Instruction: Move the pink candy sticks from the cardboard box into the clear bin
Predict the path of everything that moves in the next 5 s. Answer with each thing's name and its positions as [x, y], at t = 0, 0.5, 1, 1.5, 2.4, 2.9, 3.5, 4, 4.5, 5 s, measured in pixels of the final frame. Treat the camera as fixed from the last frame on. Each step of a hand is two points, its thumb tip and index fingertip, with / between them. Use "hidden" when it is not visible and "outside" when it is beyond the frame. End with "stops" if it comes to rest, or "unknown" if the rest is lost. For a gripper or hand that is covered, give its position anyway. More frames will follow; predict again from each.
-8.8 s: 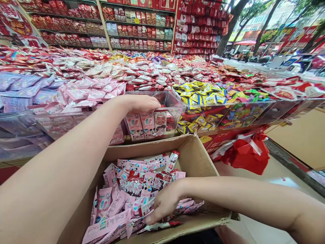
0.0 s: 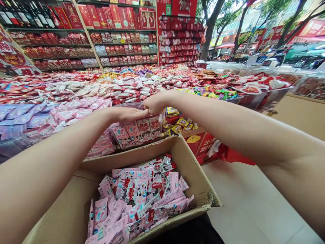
red and white candy packet: hidden hidden hidden hidden hidden hidden hidden hidden [158, 88] [152, 101]
left hand: [149, 114]/[149, 115] [151, 118]/[151, 116] [151, 118]/[150, 117] [151, 120]/[151, 118] [153, 121]/[150, 115] [153, 124]/[152, 113] [156, 124]/[156, 118] [154, 123]/[153, 117] stops
right hand: [153, 114]/[155, 115] [159, 166]/[161, 166] unknown

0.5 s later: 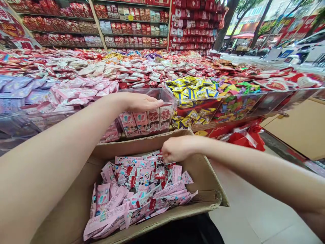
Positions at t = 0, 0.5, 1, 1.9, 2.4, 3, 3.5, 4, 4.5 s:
red and white candy packet: hidden hidden hidden hidden hidden hidden hidden [177, 67] [164, 86]
left hand: [162, 105]/[160, 104] [161, 105]/[159, 104] [162, 108]/[160, 106] [164, 108]/[160, 103] [164, 112]/[162, 101] [167, 113]/[166, 106] [165, 111]/[163, 105] stops

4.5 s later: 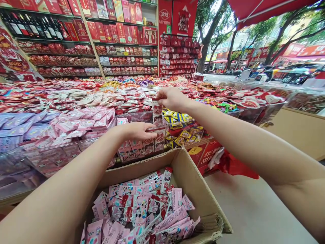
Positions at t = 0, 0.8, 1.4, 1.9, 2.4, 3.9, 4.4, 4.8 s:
red and white candy packet: [166, 180] [166, 180] [166, 180] hidden hidden [172, 173] [177, 170] [157, 108]
left hand: [158, 136]/[158, 130] [159, 137]/[158, 131] [160, 138]/[155, 121] unknown
right hand: [160, 104]/[157, 104] [162, 107]/[156, 106] [163, 126]/[159, 127] unknown

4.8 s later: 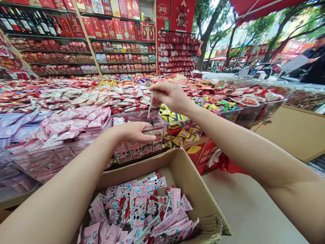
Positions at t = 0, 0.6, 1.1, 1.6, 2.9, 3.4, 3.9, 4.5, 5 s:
red and white candy packet: [154, 107] [153, 114] [154, 118] hidden hidden hidden hidden hidden hidden
left hand: [157, 139]/[156, 130] [157, 139]/[154, 126] [158, 139]/[151, 129] [157, 138]/[150, 122] [139, 138]/[145, 127] unknown
right hand: [154, 93]/[148, 90] [150, 102]/[143, 103] [151, 111]/[146, 112] [153, 122]/[148, 122] [150, 116]/[148, 121] unknown

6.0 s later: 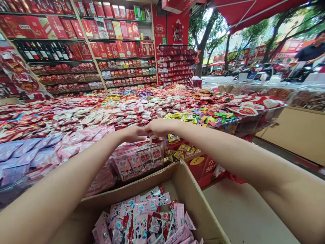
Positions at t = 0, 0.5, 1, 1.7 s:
right hand: [154, 134]/[149, 137] [149, 138]/[146, 140] [155, 136]/[150, 136] [151, 140]/[147, 140]

